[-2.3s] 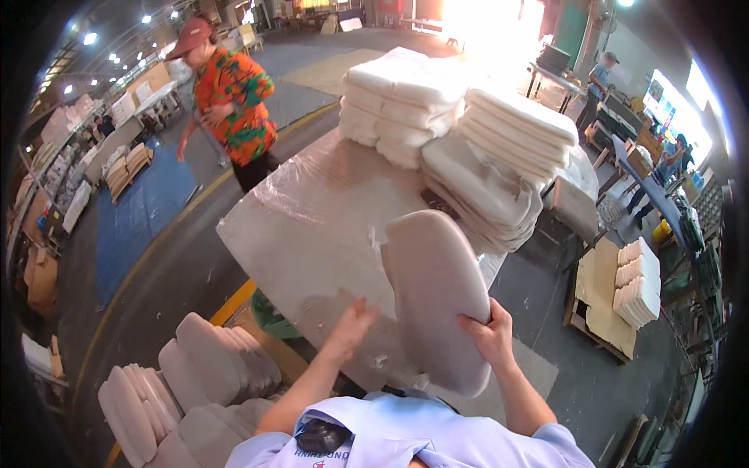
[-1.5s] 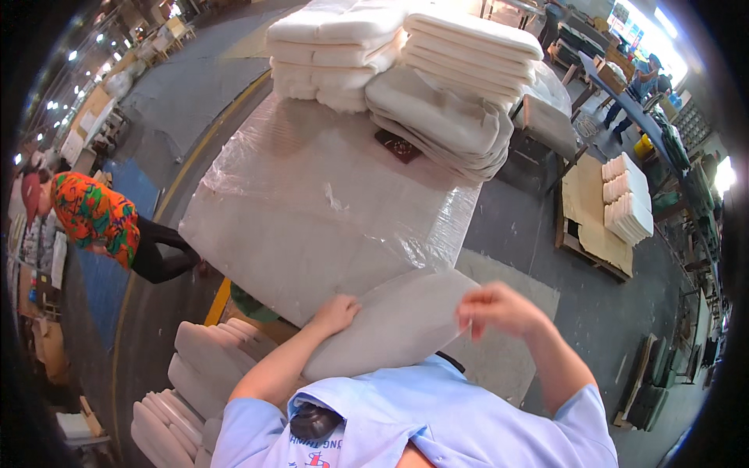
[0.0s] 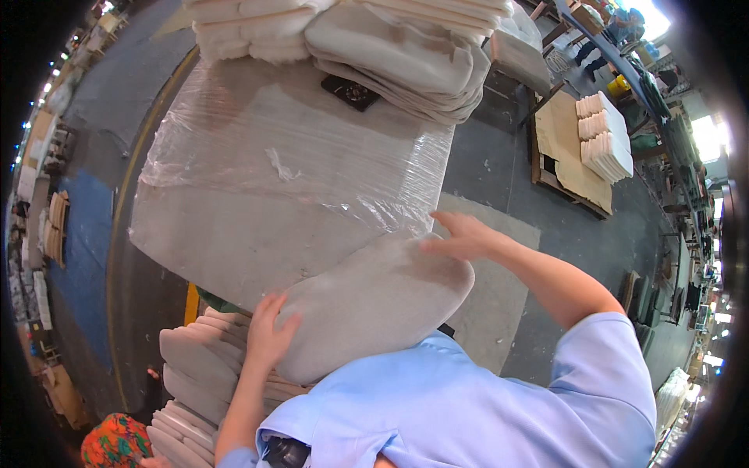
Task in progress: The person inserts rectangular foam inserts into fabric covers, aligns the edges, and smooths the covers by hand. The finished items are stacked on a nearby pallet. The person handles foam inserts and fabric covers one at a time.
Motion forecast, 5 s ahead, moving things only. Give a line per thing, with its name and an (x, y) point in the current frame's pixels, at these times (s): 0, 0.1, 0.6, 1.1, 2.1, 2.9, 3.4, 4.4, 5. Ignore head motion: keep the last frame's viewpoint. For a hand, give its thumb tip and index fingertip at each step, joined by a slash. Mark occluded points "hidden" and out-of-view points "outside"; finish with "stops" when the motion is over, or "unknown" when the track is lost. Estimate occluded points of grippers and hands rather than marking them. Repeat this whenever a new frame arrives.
grey fabric-covered cushion: (372, 304) (368, 305) (373, 315) (377, 321) (371, 304) (371, 296) (365, 299) (361, 307) (377, 311)
left hand: (297, 318)/(282, 297) (300, 348)/(267, 321) (305, 332)/(273, 334) (281, 312)/(282, 323) (355, 287)/(340, 262) (336, 263)/(328, 254) (312, 273)/(302, 286) (300, 343)/(293, 344) (279, 314)/(284, 325)
right hand: (422, 251)/(435, 216) (430, 289)/(448, 240) (414, 267)/(448, 253) (419, 238)/(431, 254) (394, 250)/(393, 231) (382, 244)/(379, 235) (372, 238)/(376, 240) (430, 279)/(453, 246) (422, 238)/(443, 255)

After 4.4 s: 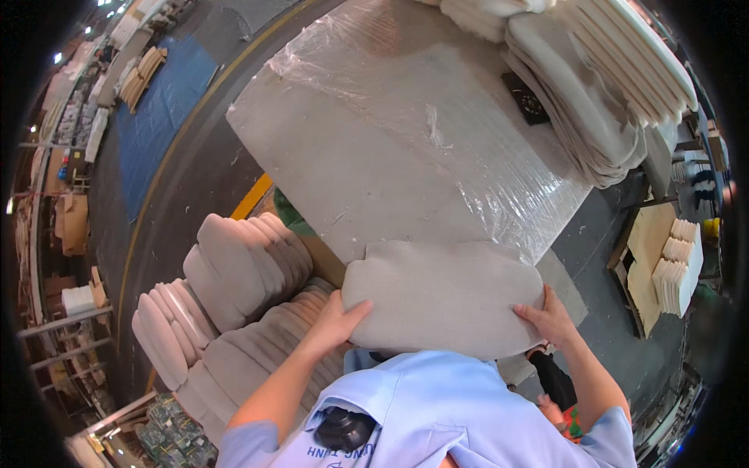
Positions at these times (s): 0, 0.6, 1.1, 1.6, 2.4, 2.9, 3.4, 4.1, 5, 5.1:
grey fabric-covered cushion: (442, 298) (449, 307) (449, 291) (464, 260) (464, 260) (445, 226) (427, 227) (448, 230) (473, 230) (483, 236)
left hand: (369, 302)/(354, 297) (353, 260)/(349, 272) (345, 228)/(355, 242) (322, 245)/(364, 242) (311, 235)/(344, 229) (285, 98)/(336, 93) (348, 103)/(391, 100) (385, 71)/(433, 91) (421, 172)/(443, 177) (445, 210)/(465, 221)
right hand: (515, 307)/(541, 287) (522, 265)/(526, 290) (556, 249)/(544, 268) (599, 255)/(572, 245) (588, 254)/(558, 243) (535, 296)/(528, 294) (455, 188)/(447, 178) (417, 118)/(412, 119) (483, 137)/(477, 142) (507, 145)/(497, 154)

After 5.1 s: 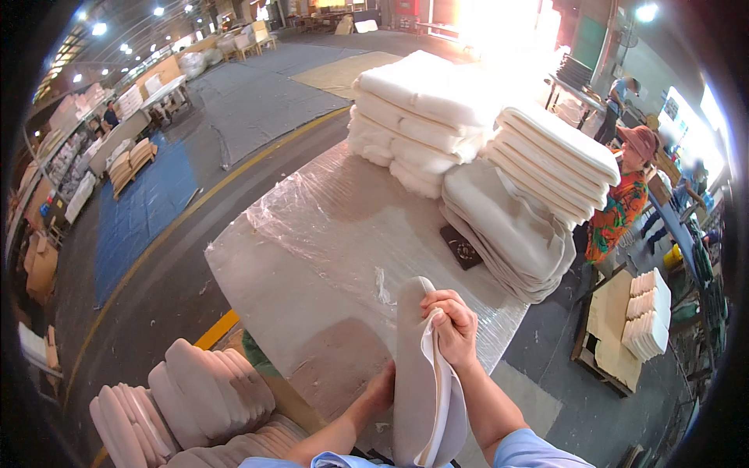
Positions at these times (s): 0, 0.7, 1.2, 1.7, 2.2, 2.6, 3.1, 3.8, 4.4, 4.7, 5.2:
grey fabric-covered cushion: (426, 374) (417, 366) (423, 341) (422, 351) (416, 356) (415, 361) (396, 359) (428, 383) (439, 395) (448, 402) (448, 407)
left hand: (395, 356)/(414, 363) (385, 303)/(404, 307) (413, 251)/(413, 280) (404, 247)/(408, 274) (383, 243)/(393, 254) (421, 250)/(423, 250) (289, 317)/(292, 305) (400, 429)/(396, 402) (381, 463)/(375, 432) outside/(408, 426) (498, 340)/(506, 323)
right hand: (433, 308)/(427, 314) (431, 319)/(421, 324) (423, 302)/(417, 309) (418, 293)/(408, 294) (412, 217)/(385, 212) (418, 249)/(423, 234) (484, 367)/(455, 364) (502, 305)/(480, 304) (513, 345)/(511, 327) (516, 332)/(512, 325) (512, 336)/(511, 320)

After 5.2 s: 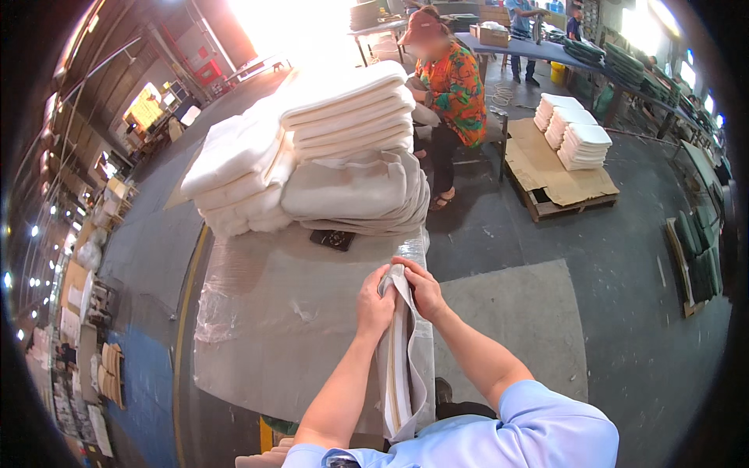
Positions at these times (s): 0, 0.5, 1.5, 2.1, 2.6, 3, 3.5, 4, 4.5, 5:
grey fabric-covered cushion: (403, 357) (405, 357) (389, 348) (363, 379) (367, 375) (388, 397) (403, 389) (411, 357) (415, 362) (428, 390)
left hand: (391, 282)/(386, 265) (396, 275)/(395, 275) (352, 410)/(369, 405) (280, 410)/(298, 409) (284, 408)/(300, 406) (348, 410)/(346, 403) (402, 363)/(407, 370) (408, 349)/(410, 354) stops
right hand: (405, 268)/(394, 258) (408, 260)/(396, 267) (410, 242)/(403, 258) (401, 295)/(398, 314) (418, 289)/(410, 305) (437, 299)/(431, 326) (456, 285)/(433, 312) (445, 342)/(434, 344) (440, 351)/(434, 355) (445, 354)/(429, 369)

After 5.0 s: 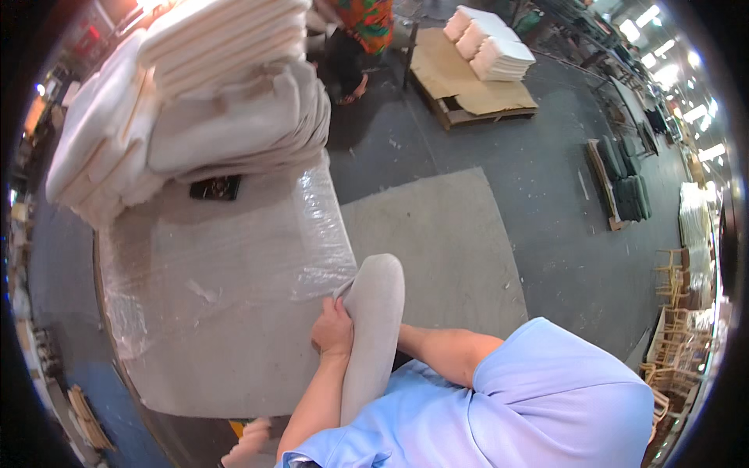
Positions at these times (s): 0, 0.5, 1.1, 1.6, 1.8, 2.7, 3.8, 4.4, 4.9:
grey fabric-covered cushion: (371, 339) (348, 328) (359, 316) (351, 329) (344, 340) (348, 341) (346, 362) (358, 373) (352, 367)
left hand: (339, 298)/(333, 307) (332, 293)/(325, 299) (331, 316)/(320, 312) (309, 349)/(307, 351) (309, 331)/(308, 329) (302, 354)/(294, 350) (300, 400)/(279, 393) (304, 412)/(299, 415) (285, 394)/(299, 396)
right hand: (376, 292)/(363, 311) (363, 274)/(358, 287) (367, 225)/(355, 246) (330, 310)/(328, 295) (328, 332)/(316, 317) (309, 329)/(303, 318) (369, 335)/(370, 293) (364, 312)/(386, 297) (353, 288)/(363, 284)

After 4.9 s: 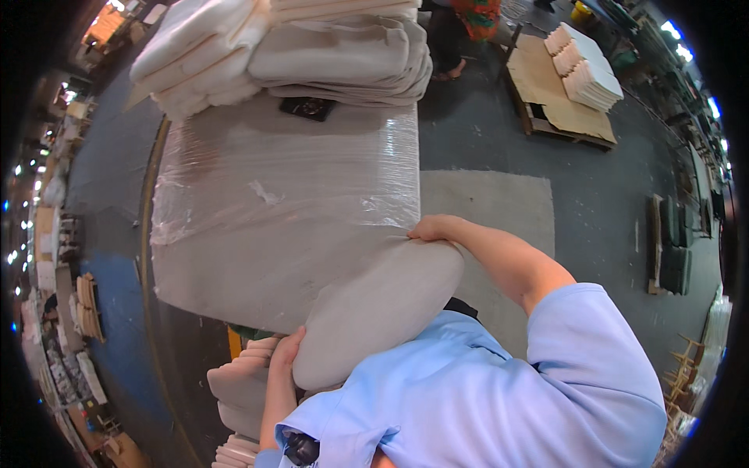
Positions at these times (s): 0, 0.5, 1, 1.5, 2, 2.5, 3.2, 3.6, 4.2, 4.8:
grey fabric-covered cushion: (377, 314) (378, 306) (334, 273) (335, 273) (343, 262) (337, 258) outside outside outside hidden
left hand: (301, 321)/(314, 328) (304, 336)/(300, 330) (300, 310)/(292, 319) (295, 310)/(293, 318) (335, 332)/(340, 329) (343, 346)/(361, 311) outside/(301, 462) (320, 463)/(318, 446) (321, 460)/(322, 447) (307, 436)/(315, 424)
right hand: (405, 236)/(413, 238) (403, 234)/(414, 236) (348, 232)/(336, 195) (337, 272)/(314, 241) (362, 189)/(364, 180) (382, 242)/(356, 218) outside (290, 457)/(286, 443) (311, 425)/(318, 421) (372, 274)/(371, 274)

